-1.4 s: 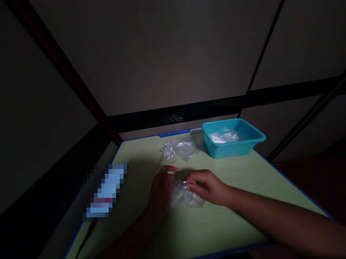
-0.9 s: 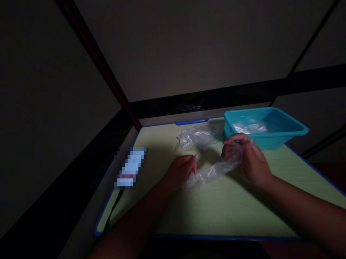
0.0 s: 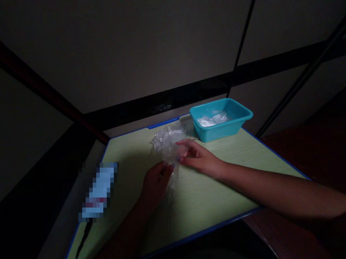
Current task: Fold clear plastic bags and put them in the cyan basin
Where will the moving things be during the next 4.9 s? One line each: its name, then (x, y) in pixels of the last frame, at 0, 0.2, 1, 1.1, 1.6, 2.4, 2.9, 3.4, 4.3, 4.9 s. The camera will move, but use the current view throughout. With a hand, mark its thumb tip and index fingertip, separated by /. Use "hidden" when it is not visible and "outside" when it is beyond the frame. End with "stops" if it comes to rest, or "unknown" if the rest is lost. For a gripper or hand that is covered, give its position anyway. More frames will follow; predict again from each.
clear plastic bag: (173, 165) (173, 170) (164, 163) (166, 160) (169, 159) (187, 179) (165, 156) (168, 160) (179, 188) (181, 188)
left hand: (175, 166)/(172, 175) (171, 162)/(171, 174) (149, 152)/(153, 158) (153, 152)/(159, 156) (149, 151)/(157, 157) (166, 157)/(178, 168) (125, 153)/(135, 142) (135, 163)/(146, 148) (201, 223)/(198, 179) (171, 167)/(167, 162)
right hand: (180, 159)/(178, 151) (177, 157)/(183, 165) (181, 147)/(186, 152) (181, 146)/(186, 152) (192, 137)/(184, 148) (181, 165)/(182, 167) (179, 156)/(186, 155) (184, 147)/(188, 146) (181, 175)/(177, 178) (185, 166)/(184, 157)

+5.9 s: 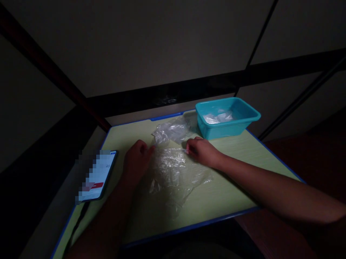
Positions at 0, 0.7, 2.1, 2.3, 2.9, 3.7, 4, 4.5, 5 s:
clear plastic bag: (173, 176) (173, 180) (167, 184) (169, 184) (160, 189) (177, 183) (178, 182) (171, 185) (172, 187)
left hand: (153, 147)/(146, 152) (173, 173)/(172, 160) (164, 161)/(156, 146) (183, 203)/(178, 171) (165, 231)/(176, 214) (168, 182)/(170, 181) (173, 176)/(171, 167) (182, 218)/(187, 190) (163, 185)/(162, 167)
right hand: (189, 151)/(188, 152) (178, 173)/(172, 150) (180, 191)/(169, 162) (177, 175)/(171, 158) (189, 189)/(174, 167) (194, 180)/(192, 174) (196, 196)/(200, 191) (195, 194)/(200, 189) (193, 185)/(195, 183)

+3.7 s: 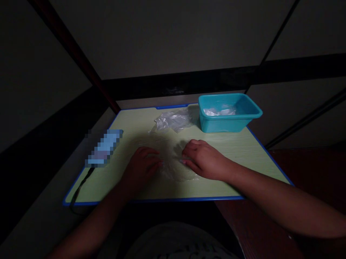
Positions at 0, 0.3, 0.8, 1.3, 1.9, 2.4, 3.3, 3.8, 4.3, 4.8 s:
clear plastic bag: (168, 164) (169, 164) (162, 165) (162, 166) (161, 164) (160, 163) (161, 162) (167, 163) (164, 164) (158, 162)
left hand: (159, 161)/(162, 162) (165, 158)/(166, 150) (167, 193)/(175, 171) (154, 162)/(156, 149) (151, 135)/(149, 135) (148, 134)/(148, 135) (148, 153)/(146, 154) (167, 160)/(168, 140) (166, 160)/(167, 139) (151, 143)/(157, 128)
right hand: (182, 163)/(182, 159) (182, 177)/(187, 175) (181, 175)/(187, 173) (180, 167)/(184, 167) (180, 169)/(182, 168) (179, 169)/(182, 168) (179, 167)/(182, 168) (180, 162)/(174, 144) (184, 182)/(169, 167) (185, 204)/(170, 184)

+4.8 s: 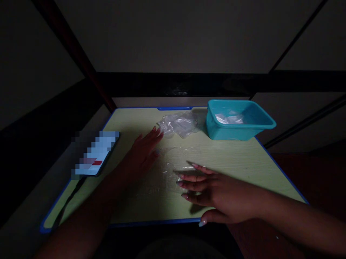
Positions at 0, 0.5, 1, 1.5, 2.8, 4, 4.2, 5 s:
clear plastic bag: (167, 174) (173, 169) (175, 172) (173, 172) (174, 162) (171, 158) stops
left hand: (159, 152)/(164, 134) (175, 184)/(179, 154) (179, 193)/(184, 165) (177, 201)/(178, 156) (156, 176)/(172, 165) (147, 155)/(146, 159) (147, 154)/(146, 158) (144, 150)/(144, 154)
right hand: (201, 226)/(181, 200) (197, 223)/(182, 199) (198, 204)/(186, 196) (199, 213)/(186, 199) (193, 176)/(194, 179) (196, 156)/(194, 148) (196, 157)/(193, 147) (195, 151)/(194, 154)

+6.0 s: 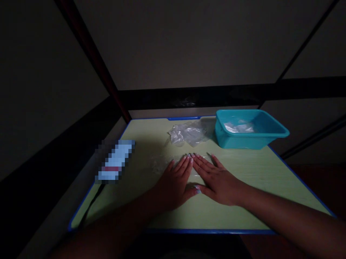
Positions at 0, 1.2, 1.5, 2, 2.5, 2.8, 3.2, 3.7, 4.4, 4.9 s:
clear plastic bag: (181, 166) (180, 164) (178, 164) (172, 164) (173, 164) (182, 165) (179, 162) (182, 164) (187, 167) (188, 168)
left hand: (201, 190)/(193, 162) (180, 170)/(176, 153) (165, 154)/(155, 141) (139, 173)/(145, 165) (141, 167)/(141, 170) (180, 184)/(180, 163) (171, 169)/(167, 153) (173, 162)/(170, 152) (195, 197)/(194, 164) (195, 191)/(191, 163)
right hand: (195, 187)/(190, 161) (194, 178)/(191, 155) unknown

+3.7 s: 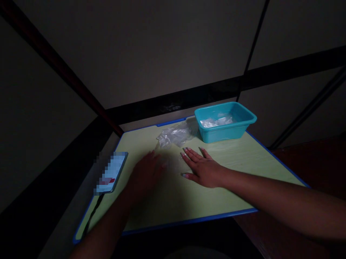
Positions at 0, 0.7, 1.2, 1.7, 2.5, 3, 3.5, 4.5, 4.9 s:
clear plastic bag: (171, 165) (177, 167) (177, 168) (176, 168) (179, 168) (167, 168) stops
left hand: (162, 164)/(160, 156) (186, 193)/(182, 162) (186, 187)/(180, 162) (187, 187)/(182, 163) (194, 192)/(190, 168) unknown
right hand: (184, 176)/(182, 155) (194, 158)/(196, 154) (192, 160)/(192, 154) (188, 164)/(190, 162) (194, 162)/(184, 163) (190, 169)/(173, 155) (184, 189)/(171, 176) (184, 204)/(169, 179) (185, 208)/(168, 179)

